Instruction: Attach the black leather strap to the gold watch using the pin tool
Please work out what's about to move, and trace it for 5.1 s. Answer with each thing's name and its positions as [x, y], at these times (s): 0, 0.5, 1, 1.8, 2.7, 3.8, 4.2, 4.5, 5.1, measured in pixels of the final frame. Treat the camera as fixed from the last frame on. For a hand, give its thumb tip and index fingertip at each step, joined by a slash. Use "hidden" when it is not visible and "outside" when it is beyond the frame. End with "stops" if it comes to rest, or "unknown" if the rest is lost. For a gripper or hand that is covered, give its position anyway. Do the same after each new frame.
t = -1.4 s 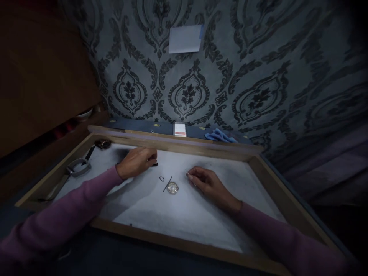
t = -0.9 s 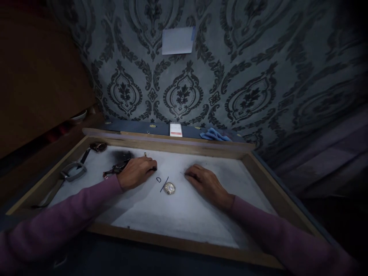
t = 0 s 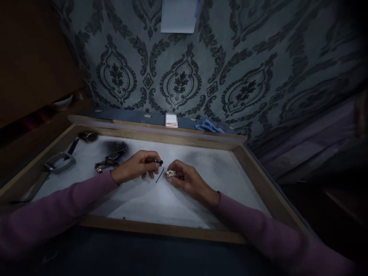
black leather strap with gold chain: [158, 162] [160, 162] [160, 164] [160, 166] [159, 168] [162, 170] [163, 171] [163, 170] [164, 173]
left hand: [163, 166]/[160, 167] [166, 165]/[163, 168] [167, 165]/[165, 171] [165, 167]/[164, 171] [164, 169]/[163, 174] [163, 170]/[163, 173] [165, 172]/[165, 172] [165, 172]/[165, 171] [165, 171]/[169, 176]
right hand: [166, 178]/[169, 175] [170, 170]/[171, 169] [169, 172]/[170, 172] [171, 170]/[168, 173] [169, 173]/[168, 175] [170, 174]/[167, 175] [172, 174]/[168, 175] stops

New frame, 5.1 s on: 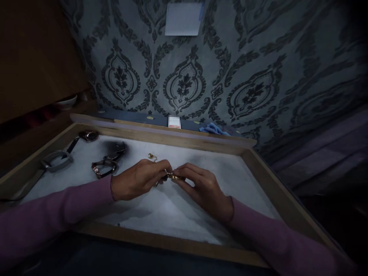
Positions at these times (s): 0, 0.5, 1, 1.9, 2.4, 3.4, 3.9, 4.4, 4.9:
black leather strap with gold chain: [164, 175] [159, 186] [161, 183] [161, 168] [162, 167] [163, 171] [159, 156] [162, 155] [165, 175]
left hand: [166, 173]/[170, 179] [163, 180]/[162, 185] [162, 177]/[163, 181] [167, 169]/[170, 174] [167, 168]/[168, 175] [166, 172]/[164, 178] [166, 174]/[163, 178] [167, 175]/[162, 181] [168, 178]/[171, 177]
right hand: [175, 178]/[170, 178] [170, 184]/[167, 184] [170, 181]/[168, 181] [173, 173]/[172, 172] [173, 173]/[172, 173] [172, 176]/[171, 176] [172, 179]/[170, 179] stops

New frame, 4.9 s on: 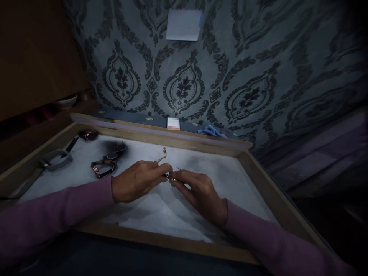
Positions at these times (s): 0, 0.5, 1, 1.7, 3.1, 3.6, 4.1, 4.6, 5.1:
black leather strap with gold chain: [164, 175] [164, 177] [165, 176] [163, 180] [165, 177] [166, 177] [161, 175] [160, 178] [164, 183]
left hand: [167, 178]/[170, 177] [168, 180]/[167, 182] [163, 178]/[167, 181] [164, 179]/[166, 183] [161, 177]/[164, 179] [163, 178]/[167, 180] [164, 177]/[169, 182] [164, 177]/[168, 180] [168, 180]/[164, 188]

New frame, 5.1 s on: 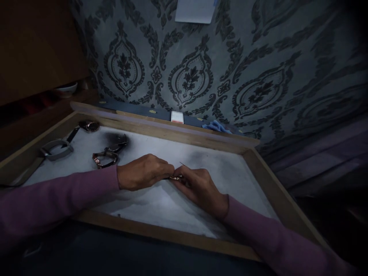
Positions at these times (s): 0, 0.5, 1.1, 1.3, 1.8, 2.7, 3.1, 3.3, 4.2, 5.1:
gold watch case: [177, 178] [177, 178] [178, 180] [177, 180] [177, 182] [178, 176] [181, 175] [180, 176] [177, 177] [178, 170]
black leather strap with gold chain: [167, 178] [166, 176] [159, 189] [158, 189] [159, 196] [158, 187] [161, 187] [158, 182] [161, 167] [162, 166]
left hand: [171, 175]/[167, 183] [166, 174]/[167, 180] [170, 177]/[170, 182] [169, 177]/[169, 182] [165, 175]/[165, 181] [165, 172]/[162, 179] [167, 172]/[166, 179] [173, 165]/[170, 175] [170, 177]/[170, 181] [169, 172]/[166, 175]
right hand: [173, 178]/[175, 181] [174, 179]/[173, 181] [173, 182]/[173, 180] [172, 182]/[172, 180] [172, 184]/[171, 184] [174, 179]/[173, 180] [174, 177]/[173, 177] [173, 179]/[173, 179] [174, 172]/[174, 176] [171, 173]/[173, 173]

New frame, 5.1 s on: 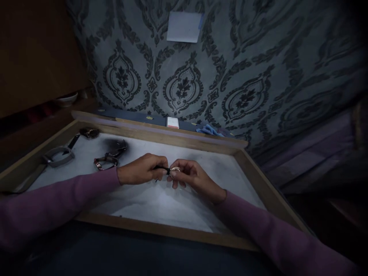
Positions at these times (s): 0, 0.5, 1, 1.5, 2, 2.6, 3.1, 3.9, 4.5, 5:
gold watch case: [175, 170] [179, 176] [178, 178] [177, 178] [177, 178] [179, 173] [177, 173] [173, 182] [178, 174] [172, 177]
black leather strap with gold chain: [160, 167] [163, 173] [165, 179] [165, 180] [155, 188] [164, 173] [164, 171] [160, 172] [165, 164] [166, 171]
left hand: [166, 173]/[164, 176] [165, 172]/[169, 169] [167, 179]/[172, 183] [166, 178]/[169, 185] [163, 180]/[164, 187] [171, 181]/[168, 182] [171, 176]/[168, 178] [163, 177]/[164, 181] [171, 172]/[172, 163] [167, 170]/[164, 172]
right hand: [169, 173]/[170, 174] [173, 178]/[172, 180] [174, 180]/[171, 183] [173, 182]/[171, 183] [169, 184]/[168, 183] [169, 178]/[173, 178] [182, 157]/[174, 172] [168, 177]/[168, 179] [173, 166]/[173, 167] [169, 171]/[172, 174]

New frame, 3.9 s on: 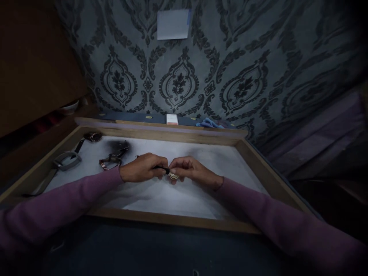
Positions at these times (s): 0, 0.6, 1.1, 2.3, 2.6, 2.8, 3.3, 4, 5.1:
gold watch case: [173, 176] [177, 167] [172, 171] [176, 167] [177, 167] [177, 167] [175, 167] [175, 169] [174, 171]
black leather strap with gold chain: [161, 167] [165, 159] [166, 165] [163, 167] [163, 165] [167, 166] [164, 167] stops
left hand: [164, 172]/[166, 176] [170, 166]/[171, 158] [167, 165]/[164, 167] [161, 165]/[165, 166] [159, 164]/[162, 165] [162, 171]/[165, 171] [164, 170]/[167, 168] [162, 169]/[165, 169] [163, 172]/[164, 172]
right hand: [168, 170]/[169, 173] [173, 161]/[173, 161] [169, 165]/[172, 168] [167, 170]/[170, 176] [167, 169]/[173, 176] [167, 168]/[171, 175] [166, 170]/[170, 176] [166, 173]/[171, 177] [168, 173]/[168, 178]

